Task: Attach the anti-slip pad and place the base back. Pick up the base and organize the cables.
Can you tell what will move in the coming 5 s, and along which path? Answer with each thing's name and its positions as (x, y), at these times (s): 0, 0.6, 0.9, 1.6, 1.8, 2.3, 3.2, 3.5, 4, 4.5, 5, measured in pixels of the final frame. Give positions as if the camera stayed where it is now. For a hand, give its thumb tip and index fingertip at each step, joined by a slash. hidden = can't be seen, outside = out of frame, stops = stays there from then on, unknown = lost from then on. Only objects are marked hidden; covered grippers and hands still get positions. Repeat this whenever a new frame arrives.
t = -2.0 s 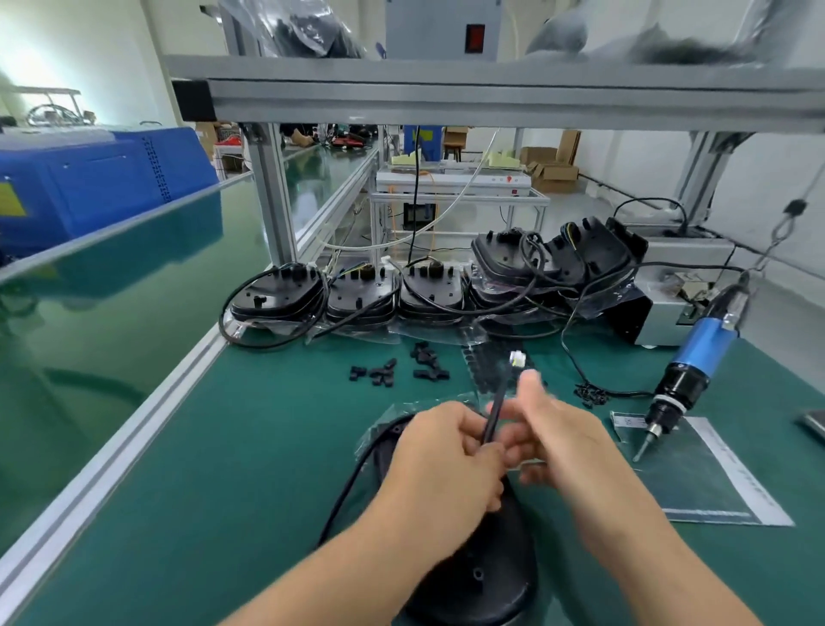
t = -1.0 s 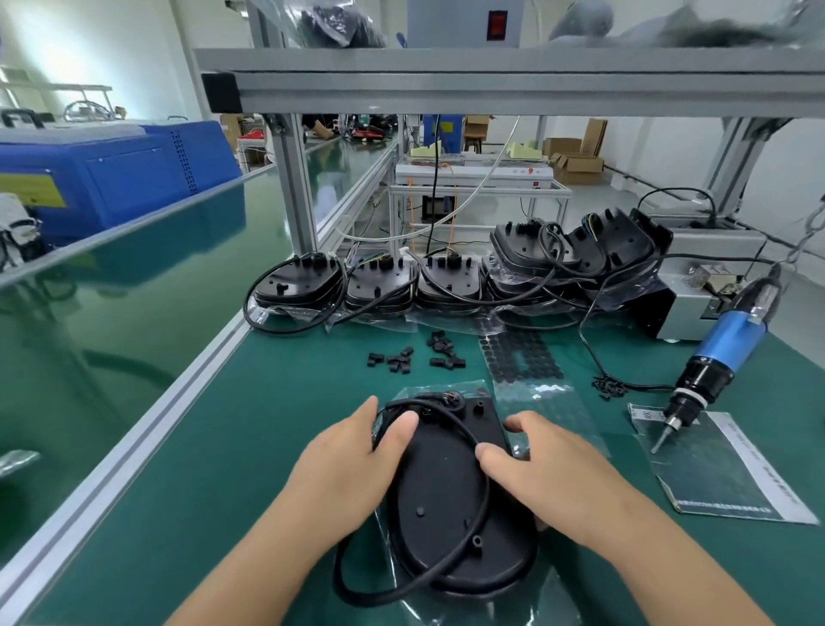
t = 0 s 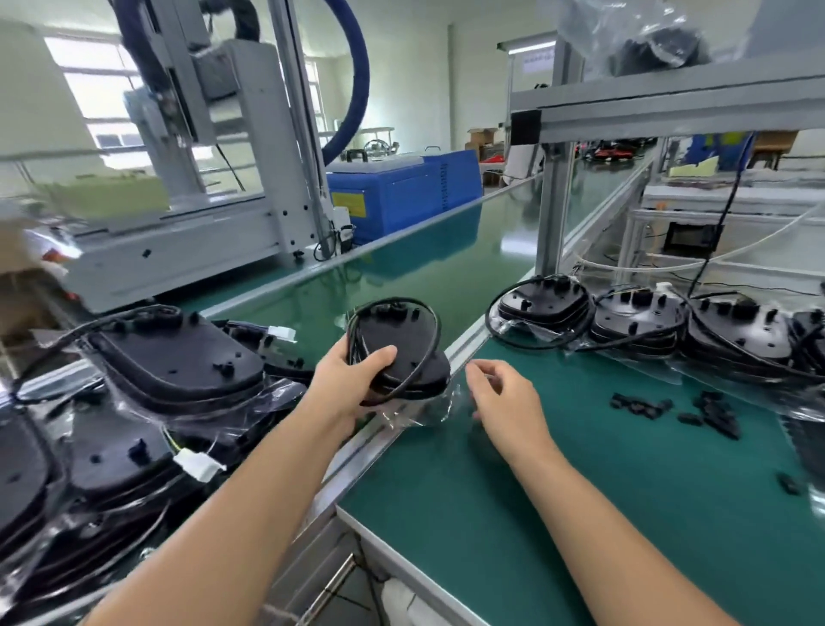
black oval base with cable: (401, 348) (355, 343) stops
black oval base with cable: outside outside outside outside outside outside (772, 476) (805, 432) outside (800, 488) (822, 537)
left hand: (395, 351)/(384, 339) (344, 342)/(336, 344) (336, 337)/(329, 324) (593, 271)/(581, 273) (822, 275)/(796, 294) outside (742, 493)/(682, 507) (676, 408)/(718, 455) (675, 424)/(675, 440) (634, 302)/(650, 299) (692, 336)/(699, 336)
right hand: (467, 365)/(462, 367) (494, 380)/(485, 377) (511, 367)/(502, 363) outside outside outside outside/(804, 468) (789, 408)/(764, 428) outside (739, 446)/(758, 501) outside

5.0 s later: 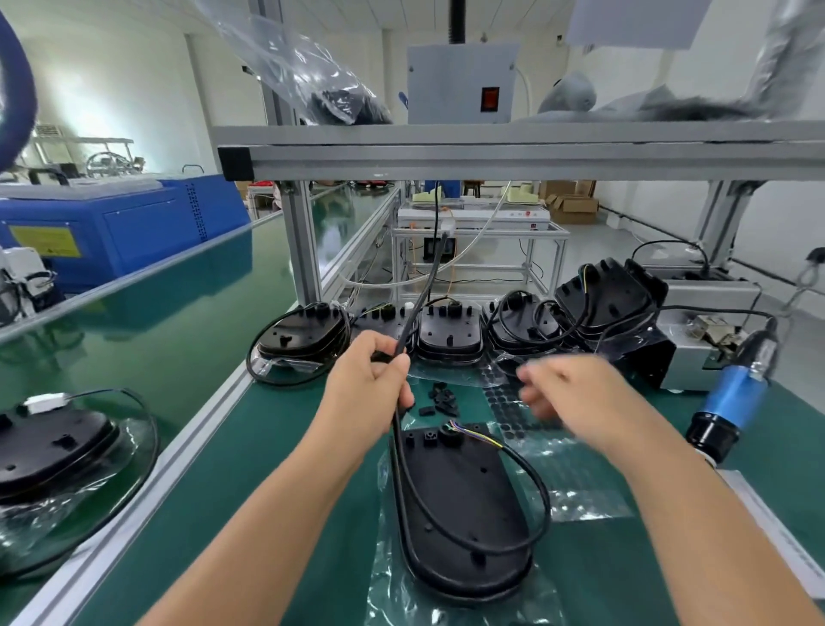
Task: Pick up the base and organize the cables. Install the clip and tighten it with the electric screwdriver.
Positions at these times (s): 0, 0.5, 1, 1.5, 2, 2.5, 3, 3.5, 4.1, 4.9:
black oval base with cable: (462, 507) (459, 519) (459, 518) (460, 513) (458, 531) (461, 511) (464, 520) stops
small black cable clip: hidden hidden hidden hidden hidden hidden hidden (416, 405) (451, 395) (432, 392)
left hand: (399, 352)/(403, 351) (431, 304)/(430, 336) (389, 265)/(414, 280) (344, 289)/(376, 305) (333, 321)/(356, 333) (337, 381)/(318, 413) (404, 408)/(405, 390) (411, 401)/(413, 393) (448, 402)/(455, 395) (428, 395)/(437, 381)
right hand: (525, 365)/(513, 391) (441, 281)/(429, 298) (381, 342)/(376, 370) (373, 361)/(364, 386) (354, 417)/(353, 461) (491, 425)/(444, 417) (475, 441)/(451, 434) (476, 431)/(447, 424) (453, 394)/(449, 388) (477, 414)/(453, 403)

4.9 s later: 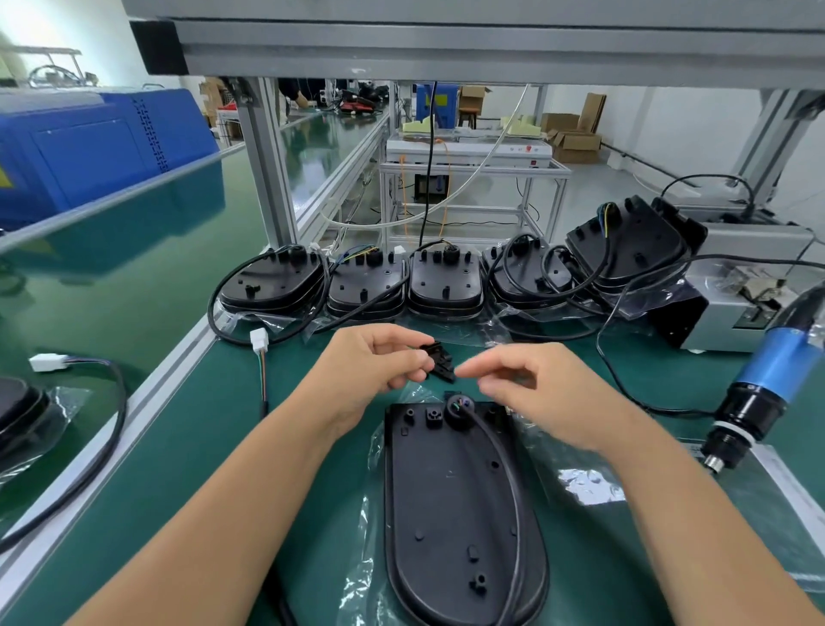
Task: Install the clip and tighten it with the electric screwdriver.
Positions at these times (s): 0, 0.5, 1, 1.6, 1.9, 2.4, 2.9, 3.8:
small black cable clip: (427, 358) (428, 373) (430, 385) (432, 399) (429, 411) (440, 409) (436, 413) hidden
left hand: (421, 360)/(433, 345) (421, 380)/(426, 369) (420, 385)/(430, 380) (439, 384)/(448, 396) (417, 400)/(432, 399) (440, 401)/(443, 404) (516, 345)/(516, 348) (647, 419)/(652, 420)
right hand: (480, 384)/(452, 372) (449, 407)/(448, 405) (437, 400)/(448, 410) (436, 402)/(446, 410) (436, 400)/(448, 411) (443, 403)/(451, 406) (496, 351)/(495, 366) outside

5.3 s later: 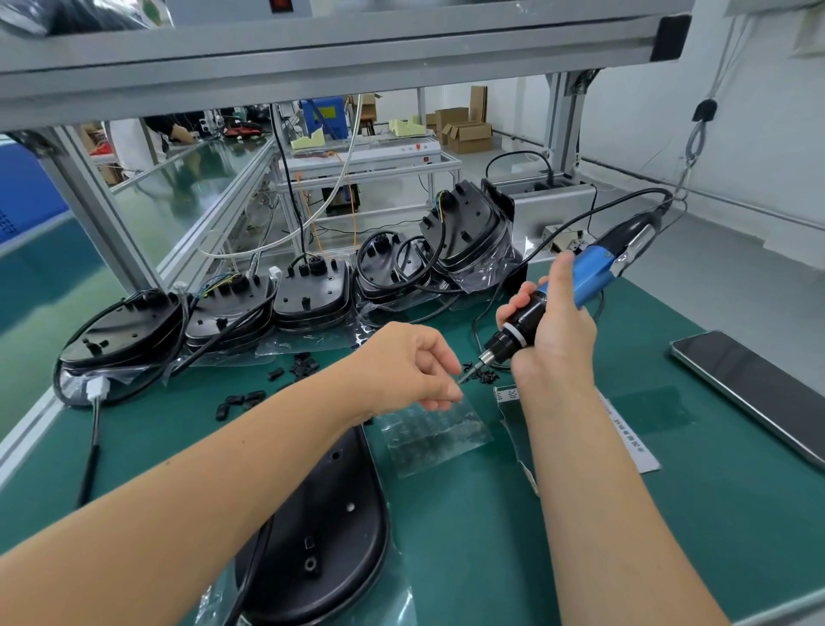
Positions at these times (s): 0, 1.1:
blue and black electric screwdriver: (580, 279) (424, 238)
left hand: (456, 393)/(451, 376) (296, 422)/(280, 429)
right hand: (555, 248)/(535, 281) (458, 215)/(390, 249)

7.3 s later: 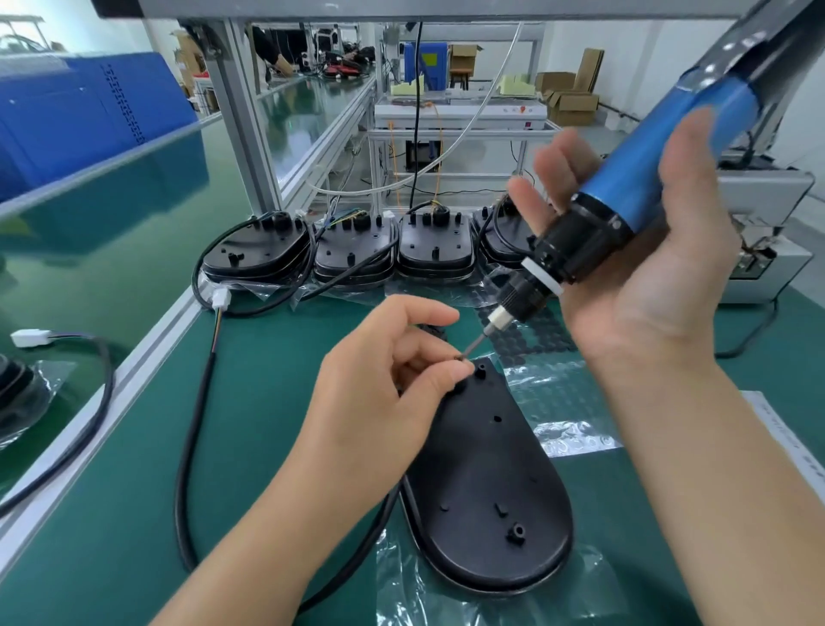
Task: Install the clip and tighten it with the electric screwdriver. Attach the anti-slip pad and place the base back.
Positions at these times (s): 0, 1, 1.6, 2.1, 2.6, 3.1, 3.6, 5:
black oval base with cable: (483, 475) (483, 475) (475, 473) (483, 469) (482, 468) (483, 469) (475, 482) (501, 490)
blue and black electric screwdriver: (657, 165) (650, 160) (593, 167) (525, 182) (501, 195) (467, 183) (474, 183) (771, 285)
left hand: (466, 365)/(464, 320) (485, 361)/(495, 317) (443, 367)/(425, 373) (439, 362)/(420, 375) (436, 364)/(418, 374) (431, 363)/(411, 377) (432, 367)/(414, 380) (589, 392)/(572, 333)
right hand: (665, 136)/(605, 137) (670, 101)/(599, 98) (562, 119)/(543, 120) (473, 149)/(471, 131) (432, 176)/(446, 147) (395, 190)/(417, 166) (408, 198)/(422, 177) (753, 251)/(737, 264)

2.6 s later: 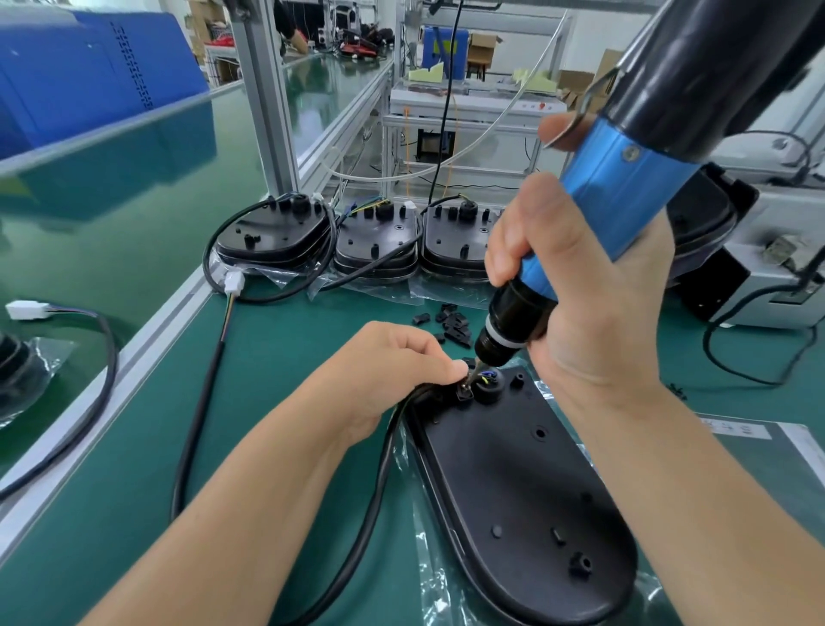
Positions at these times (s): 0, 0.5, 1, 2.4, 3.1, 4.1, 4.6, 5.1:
black oval base with cable: (520, 493) (520, 493) (509, 507) (546, 522) stops
blue and black electric screwdriver: (612, 200) (566, 182) (569, 183) outside outside outside stops
left hand: (472, 374)/(451, 383) (465, 372)/(442, 386) (465, 377)/(445, 389) (631, 415)/(610, 348) (571, 381)/(553, 330) (585, 375)/(573, 363) (588, 369)/(566, 357) (589, 370)/(568, 358)
right hand: (522, 171)/(535, 137) (471, 183)/(496, 157) (482, 194)/(497, 171) outside/(801, 290) outside (591, 355)/(590, 350) (601, 360)/(605, 362) (598, 361)/(608, 364)

